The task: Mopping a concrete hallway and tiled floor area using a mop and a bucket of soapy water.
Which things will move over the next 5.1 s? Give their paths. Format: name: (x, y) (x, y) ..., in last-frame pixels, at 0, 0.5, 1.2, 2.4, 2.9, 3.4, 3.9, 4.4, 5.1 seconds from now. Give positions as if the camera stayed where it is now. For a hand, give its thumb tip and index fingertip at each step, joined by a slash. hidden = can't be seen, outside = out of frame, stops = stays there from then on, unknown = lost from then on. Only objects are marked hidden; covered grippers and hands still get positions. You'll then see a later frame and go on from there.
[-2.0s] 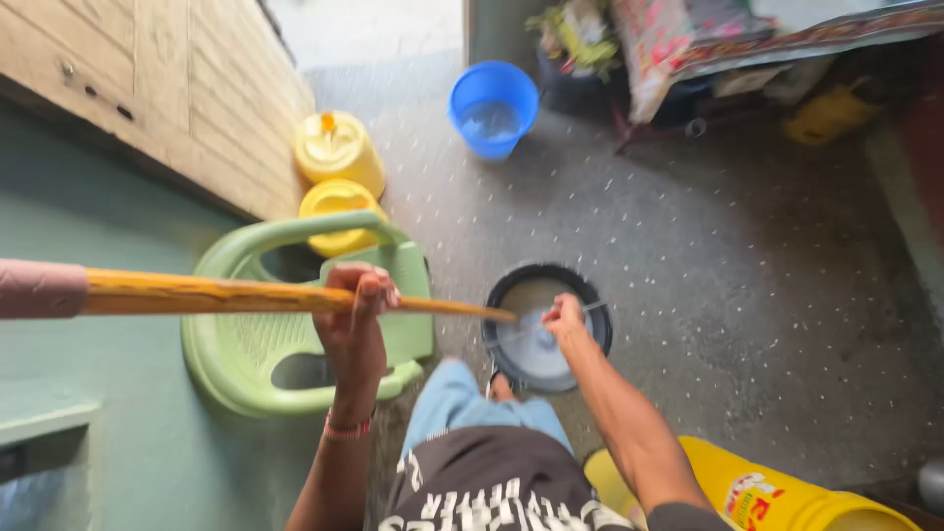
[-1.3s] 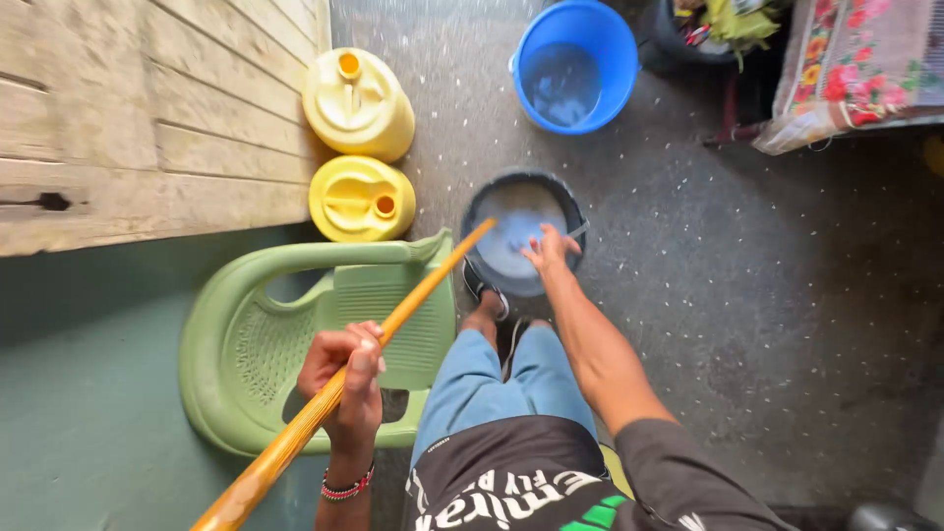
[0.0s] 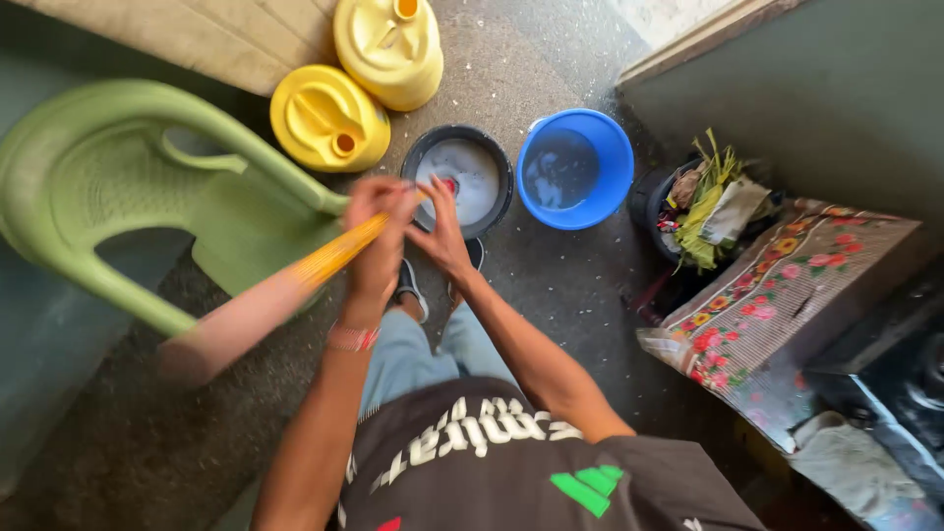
string mop with wooden handle: (376, 226) (427, 214) (379, 326) outside outside outside outside outside outside
left hand: (410, 197)/(399, 186) (399, 339)/(388, 315) (398, 362)/(381, 335) outside outside outside outside outside outside
right hand: (398, 232)/(426, 185) (395, 195)/(418, 215) (321, 277)/(344, 261) outside outside outside outside outside outside

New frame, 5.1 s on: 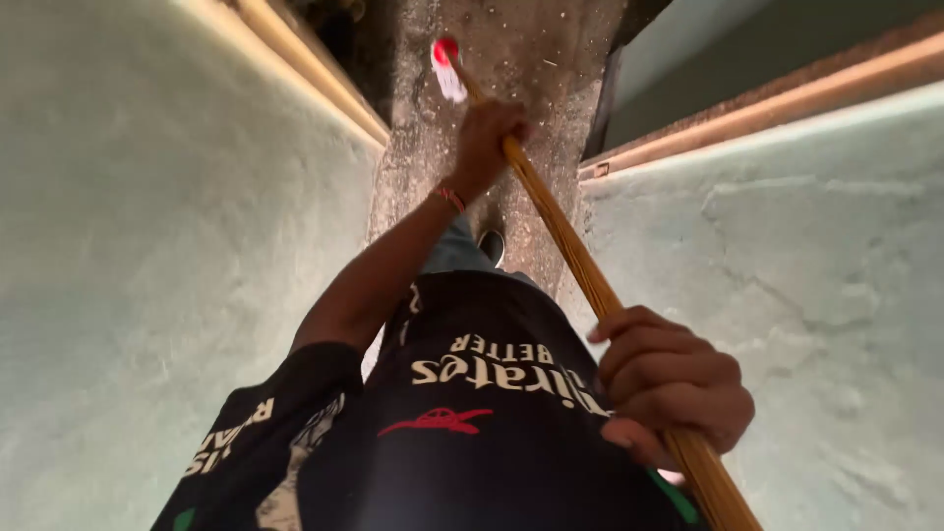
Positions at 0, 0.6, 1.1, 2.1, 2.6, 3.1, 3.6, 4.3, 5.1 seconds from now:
string mop with wooden handle: (506, 140) outside outside outside outside outside outside outside outside
left hand: (526, 125)/(522, 130) outside outside outside outside outside outside outside outside
right hand: (598, 435)/(624, 416) outside outside outside outside outside outside outside outside

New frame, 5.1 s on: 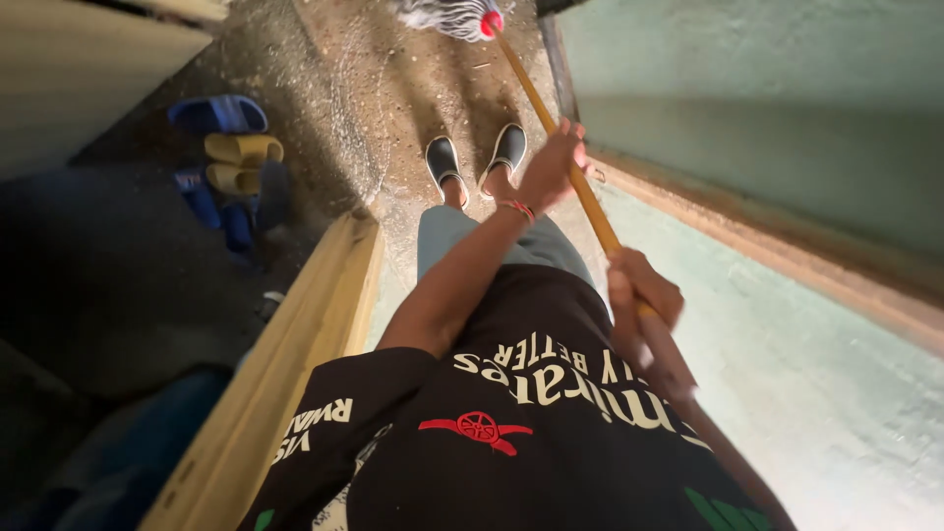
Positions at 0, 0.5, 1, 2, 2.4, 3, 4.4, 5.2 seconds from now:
string mop with wooden handle: (566, 156) (602, 296) (584, 254) (651, 363) (604, 347) (492, 333) (514, 408) (579, 414)
left hand: (590, 159)/(580, 156) (586, 302)/(591, 308) (556, 252)/(562, 249) (645, 341)/(643, 339) (588, 322)/(588, 317) (505, 292)/(501, 285) (500, 345)/(494, 346) (584, 353)/(579, 351)
right hand: (616, 276)/(624, 269) (631, 397)/(637, 408) (601, 400)/(613, 404) (730, 515)/(749, 529) (692, 481)/(699, 490) (565, 459)/(579, 457) (587, 483)/(593, 483) outside/(691, 516)

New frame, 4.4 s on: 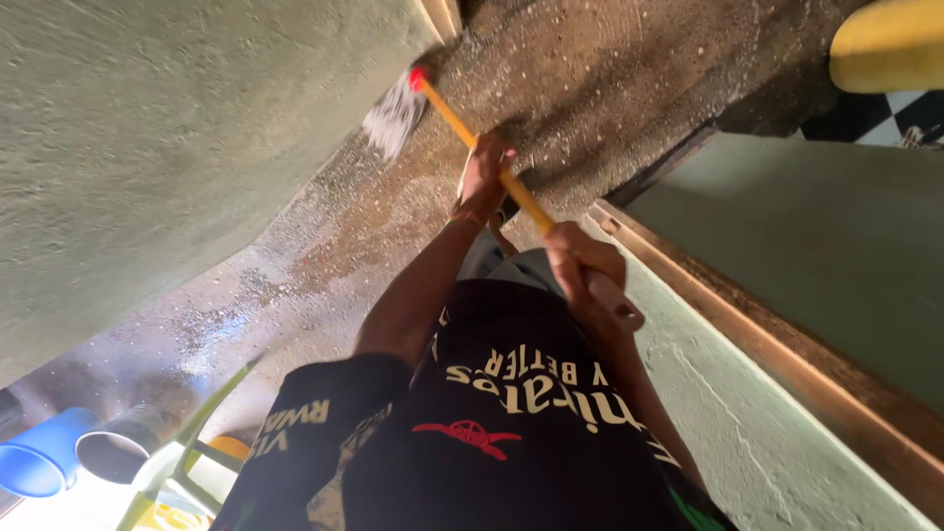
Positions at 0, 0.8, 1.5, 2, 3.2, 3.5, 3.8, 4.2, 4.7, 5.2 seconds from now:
string mop with wooden handle: (499, 170) (526, 252) (488, 305) (494, 387) (398, 445) (411, 365) (403, 382) (374, 411) (335, 368) (329, 448)
left hand: (507, 154)/(508, 144) (530, 256)/(531, 249) (504, 285)/(507, 283) (489, 367)/(489, 368) (400, 397)/(405, 394) (417, 341)/(416, 331) (412, 363)/(410, 356) (365, 392)/(376, 388) (364, 330)/(363, 327) (373, 393)/(374, 394)
right hand: (553, 250)/(548, 261) (597, 405)/(582, 390) (477, 445)/(502, 459) (444, 515)/(428, 513) outside (332, 487)/(322, 488) (311, 507)/(307, 521) outside outside/(308, 527) outside

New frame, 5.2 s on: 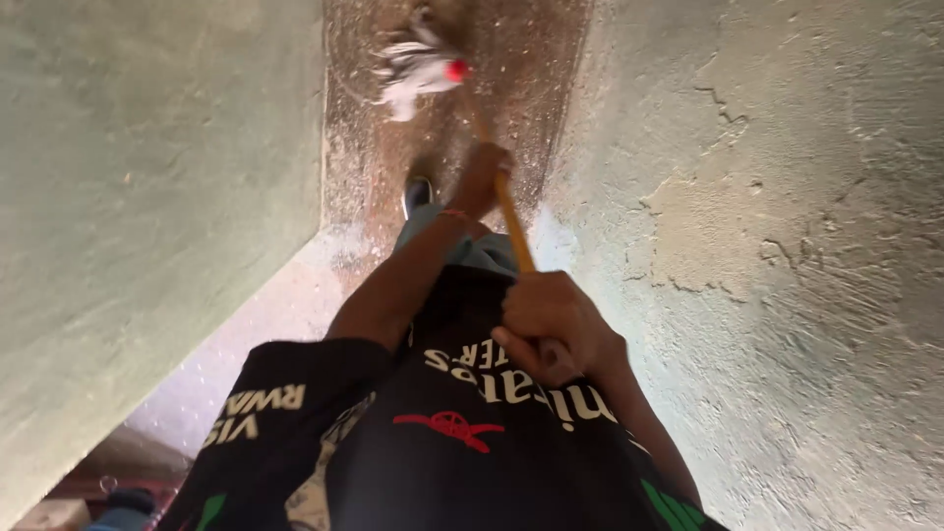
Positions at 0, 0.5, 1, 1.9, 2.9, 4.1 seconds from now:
string mop with wooden handle: (497, 173) (487, 292) (358, 299) (358, 337) (413, 305) (504, 378)
left hand: (508, 172)/(509, 167) (510, 289)/(513, 278) (399, 280)/(395, 281) (395, 291)/(388, 293) (461, 300)/(441, 292) (513, 356)/(506, 349)
right hand: (499, 338)/(544, 340) (461, 434)/(468, 449) (382, 450)/(394, 463) (416, 450)/(428, 456) (479, 472)/(480, 479) outside

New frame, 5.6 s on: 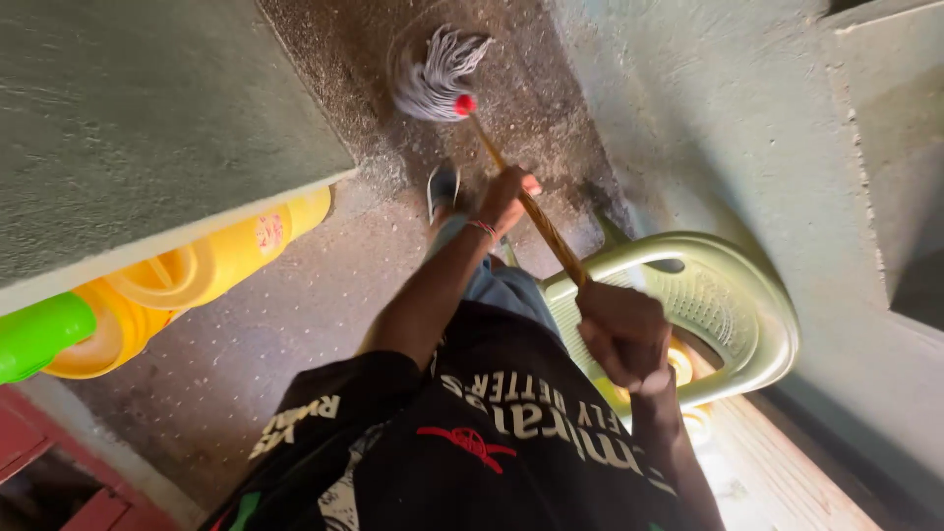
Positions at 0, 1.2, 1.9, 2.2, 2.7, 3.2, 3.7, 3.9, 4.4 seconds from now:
string mop with wooden handle: (519, 192) (391, 341) (366, 402) (391, 437) outside outside outside outside outside
left hand: (538, 187)/(534, 189) (436, 301)/(429, 300) (410, 351)/(404, 342) (428, 371)/(417, 371) (465, 447)/(449, 446) outside outside outside outside
right hand: (585, 323)/(593, 331) (380, 492)/(386, 503) outside outside outside outside outside outside outside

